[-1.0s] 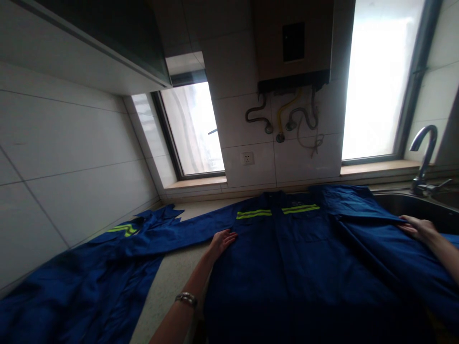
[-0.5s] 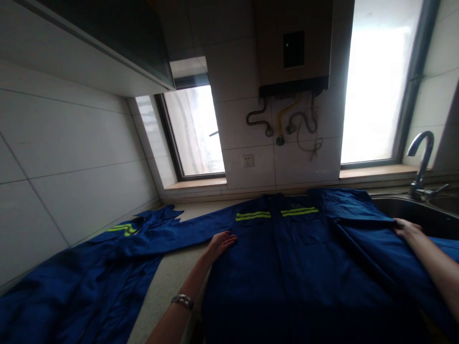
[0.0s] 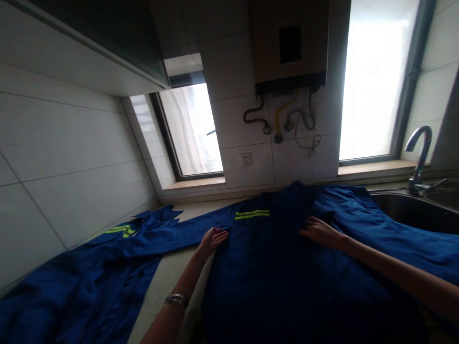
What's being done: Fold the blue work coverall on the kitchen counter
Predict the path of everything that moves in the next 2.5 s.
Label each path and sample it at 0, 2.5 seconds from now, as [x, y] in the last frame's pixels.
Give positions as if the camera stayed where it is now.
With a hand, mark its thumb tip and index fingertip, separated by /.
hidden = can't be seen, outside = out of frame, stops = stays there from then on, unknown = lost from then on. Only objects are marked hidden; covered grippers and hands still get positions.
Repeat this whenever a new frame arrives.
left hand: [218, 229]/[222, 228] [226, 242]/[223, 233]
right hand: [307, 231]/[300, 232] [316, 224]/[319, 228]

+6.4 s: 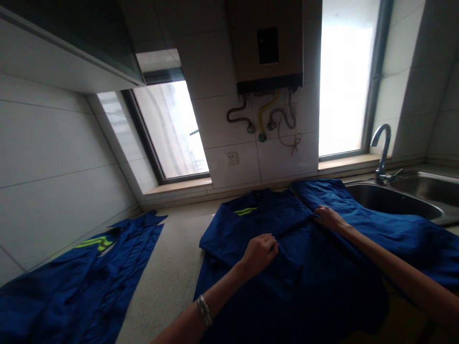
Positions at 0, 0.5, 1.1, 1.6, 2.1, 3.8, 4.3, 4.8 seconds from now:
right hand: [316, 217]/[315, 217] [321, 210]/[314, 210] [308, 233]/[302, 227] [291, 267]/[283, 252] [295, 257]/[293, 254] [312, 216]/[316, 216] [322, 259]/[322, 247] [311, 241]/[312, 243]

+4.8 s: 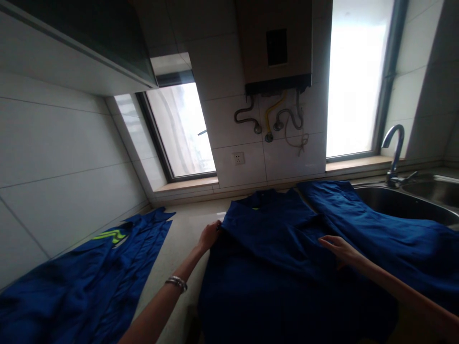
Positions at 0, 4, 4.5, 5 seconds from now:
blue work jacket with neon chest stripes: [283, 263] [276, 250] stops
left hand: [221, 229]/[222, 228] [225, 212]/[226, 213] stops
right hand: [318, 242]/[318, 244] [300, 217]/[302, 219] unknown

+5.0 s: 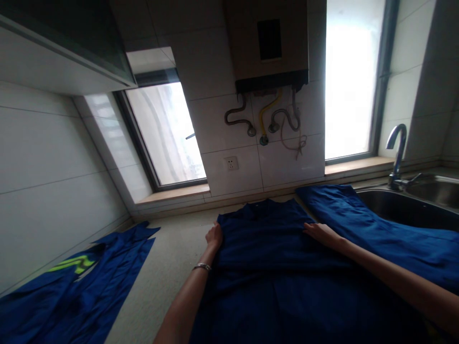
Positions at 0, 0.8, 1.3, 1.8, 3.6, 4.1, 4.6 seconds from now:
blue work jacket with neon chest stripes: [276, 270] [287, 290] [287, 290] [283, 305] [273, 287] [272, 273] [270, 271]

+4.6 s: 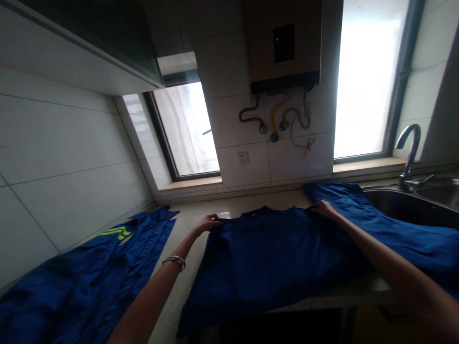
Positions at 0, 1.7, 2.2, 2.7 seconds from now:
left hand: [224, 223]/[219, 222] [192, 262]/[184, 272] [184, 262]/[181, 271] [195, 243]/[191, 255]

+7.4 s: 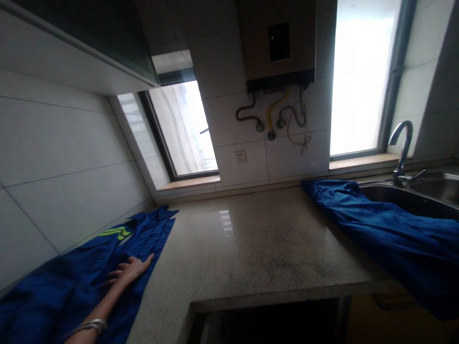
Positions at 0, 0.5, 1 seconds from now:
blue work garment with neon stripes: hidden [137, 279] [194, 264]

